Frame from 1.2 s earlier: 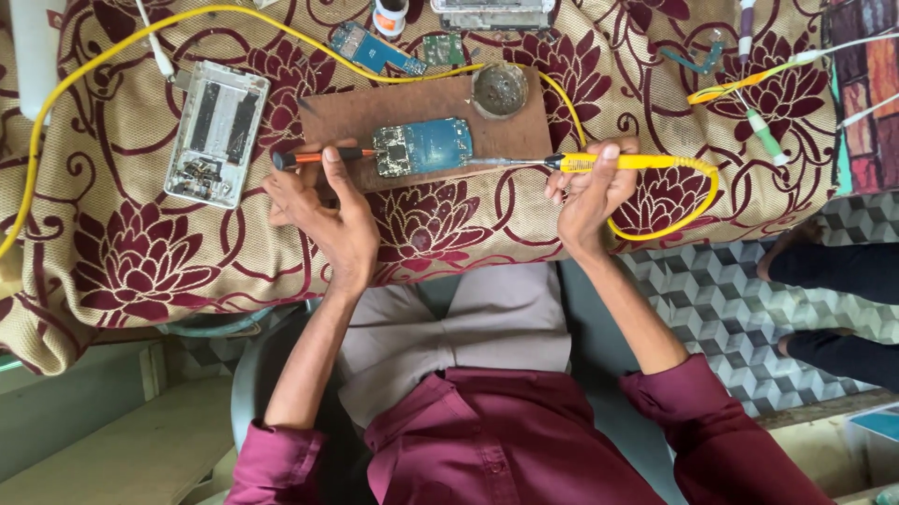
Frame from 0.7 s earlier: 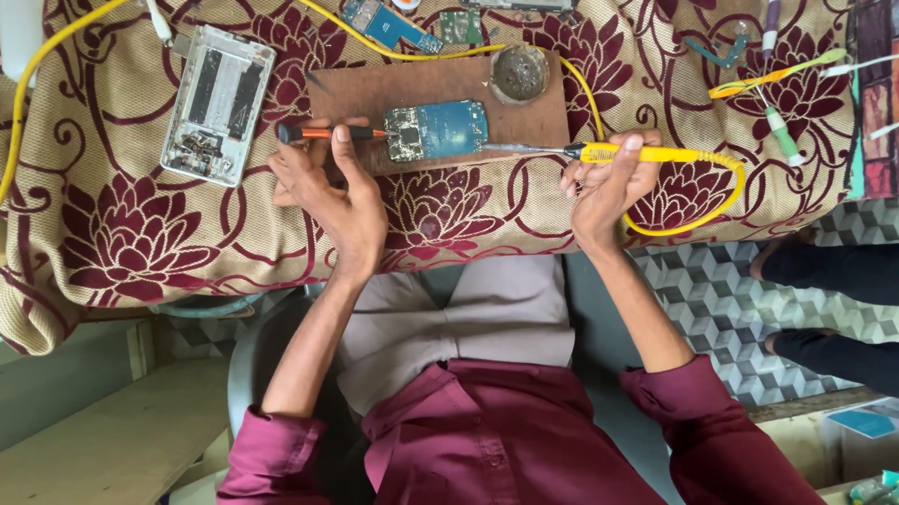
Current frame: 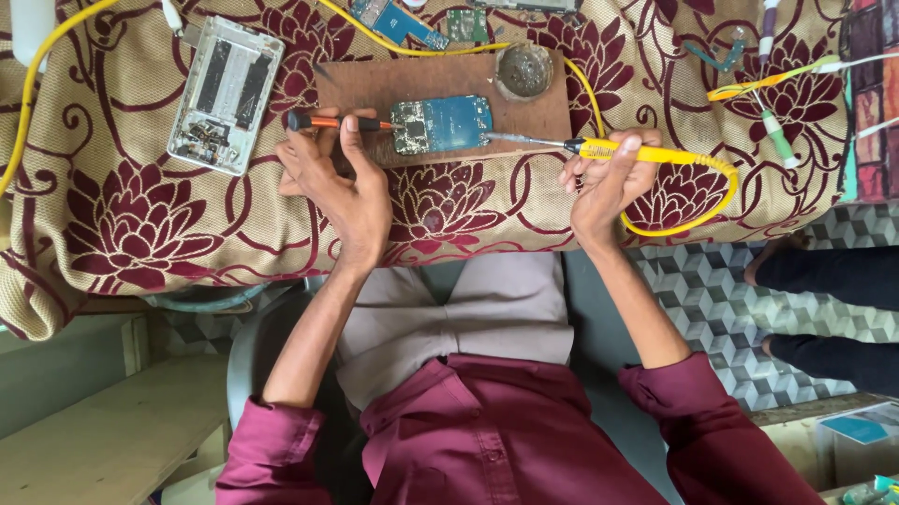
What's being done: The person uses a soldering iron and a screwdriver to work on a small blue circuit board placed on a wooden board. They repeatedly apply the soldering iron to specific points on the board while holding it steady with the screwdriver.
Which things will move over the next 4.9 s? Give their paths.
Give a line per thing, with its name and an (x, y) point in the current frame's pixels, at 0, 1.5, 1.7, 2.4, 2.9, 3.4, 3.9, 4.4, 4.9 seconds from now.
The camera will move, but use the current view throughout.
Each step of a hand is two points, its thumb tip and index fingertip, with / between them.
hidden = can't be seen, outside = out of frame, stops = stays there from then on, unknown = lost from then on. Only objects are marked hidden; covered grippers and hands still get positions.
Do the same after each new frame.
yellow soldering iron: (600, 149) (597, 151) (599, 153) (603, 149) (595, 150) (615, 133) (633, 135) (590, 147) (595, 148)
left hand: (351, 119)/(339, 111) (354, 123)/(333, 109) (353, 123)/(330, 110) (356, 121)/(340, 110) (357, 121)/(339, 111) (363, 124)/(357, 118) (356, 124)/(355, 112) (360, 128)/(364, 120) (350, 126)/(350, 124)
right hand: (640, 139)/(619, 140) (632, 146)/(611, 147) (635, 148)/(615, 146) (641, 144)/(620, 140) (635, 140)/(613, 142) (660, 126)/(624, 125) (666, 120)/(637, 131) (606, 150)/(613, 140) (611, 155)/(620, 141)

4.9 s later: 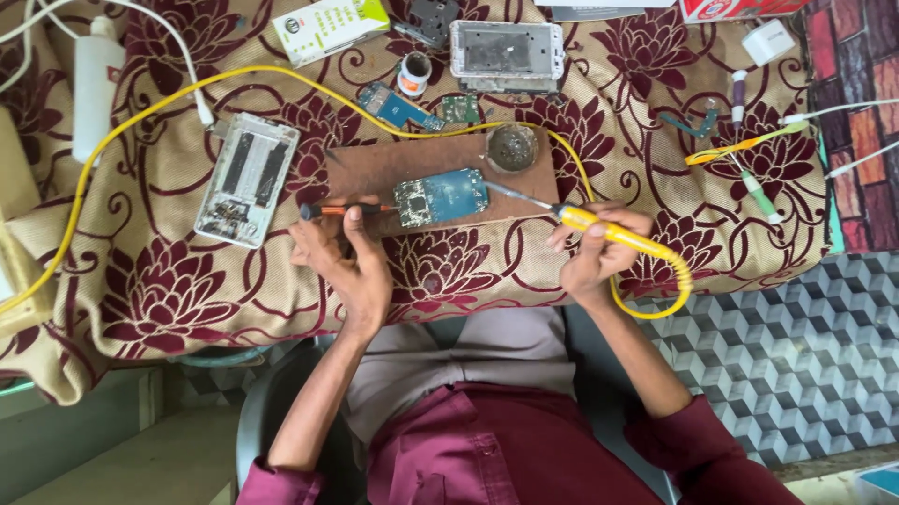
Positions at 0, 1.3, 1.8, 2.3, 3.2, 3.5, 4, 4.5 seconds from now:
yellow soldering iron: (580, 220) (564, 211) (564, 209) (578, 207) (568, 220) stops
left hand: (354, 208)/(355, 204) (355, 216)/(351, 198) (356, 214)/(345, 200) (357, 215)/(352, 210) (361, 219)/(336, 210) (362, 219)/(350, 220) (361, 231)/(305, 221) (362, 227)/(326, 210)
right hand: (594, 228)/(604, 212) (573, 215)/(584, 209) (577, 213)/(586, 208) (595, 210)/(601, 206) (578, 222)/(589, 217) (566, 234)/(586, 228) (577, 233)/(592, 221) (575, 229)/(588, 223)

